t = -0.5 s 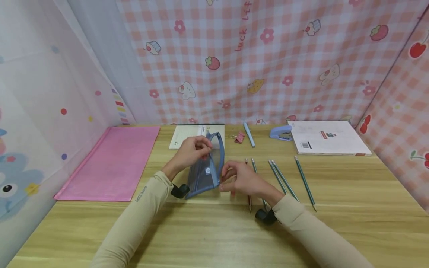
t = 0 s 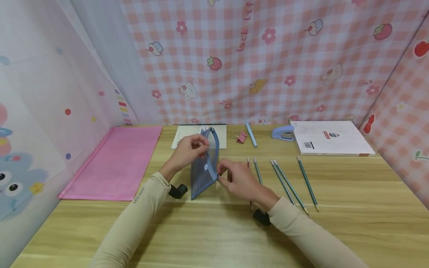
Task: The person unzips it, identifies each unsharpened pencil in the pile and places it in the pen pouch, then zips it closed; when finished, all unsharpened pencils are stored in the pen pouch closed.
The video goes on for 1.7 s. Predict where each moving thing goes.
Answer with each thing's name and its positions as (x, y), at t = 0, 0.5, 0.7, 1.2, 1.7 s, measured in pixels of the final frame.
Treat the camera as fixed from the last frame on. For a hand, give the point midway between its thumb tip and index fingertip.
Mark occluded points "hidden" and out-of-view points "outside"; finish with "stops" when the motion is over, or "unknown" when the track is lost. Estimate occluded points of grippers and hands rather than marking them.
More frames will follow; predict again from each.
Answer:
left hand: (208, 146) (210, 152) (210, 161) (204, 181) (200, 178)
right hand: (216, 176) (213, 176) (212, 173) (205, 167) (208, 163)

